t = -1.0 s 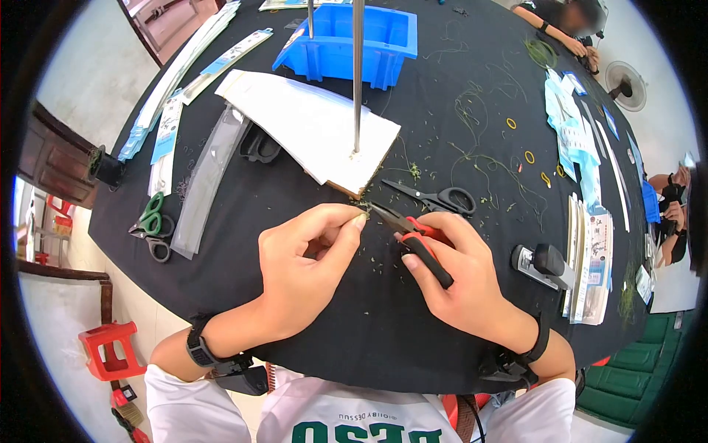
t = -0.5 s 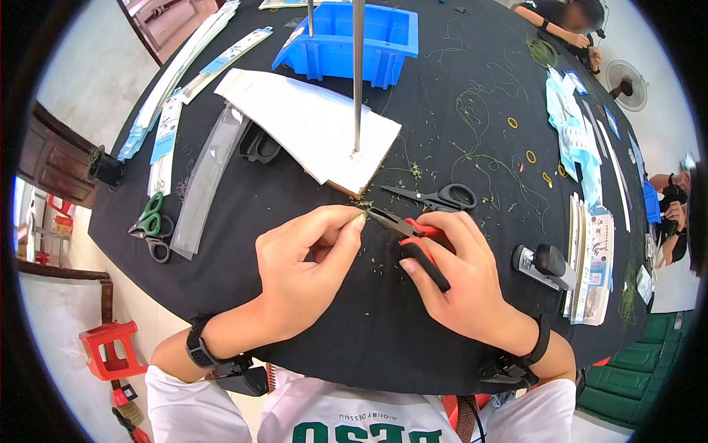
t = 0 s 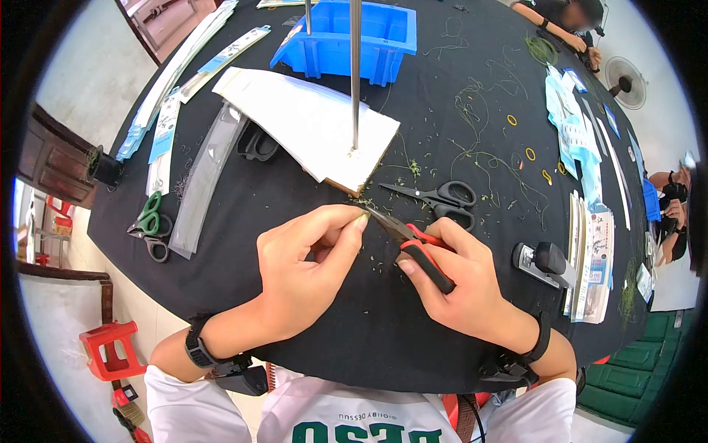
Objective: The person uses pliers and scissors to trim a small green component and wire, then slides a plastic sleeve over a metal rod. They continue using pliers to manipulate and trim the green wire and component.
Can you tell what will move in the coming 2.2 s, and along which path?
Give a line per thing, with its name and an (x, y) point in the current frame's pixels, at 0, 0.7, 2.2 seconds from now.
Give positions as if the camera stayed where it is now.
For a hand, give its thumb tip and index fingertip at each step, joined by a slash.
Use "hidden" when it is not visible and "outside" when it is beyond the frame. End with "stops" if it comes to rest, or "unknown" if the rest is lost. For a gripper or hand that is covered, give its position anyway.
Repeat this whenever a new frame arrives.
red and black pliers: (412, 241) (409, 239) (443, 236)
small green component with wire: (367, 212) (365, 210) (402, 257)
left hand: (355, 224)/(356, 218) (354, 223)/(356, 217) (389, 258)/(389, 260)
right hand: (403, 271)/(413, 253) (406, 267)/(417, 247) (419, 262)/(418, 245)

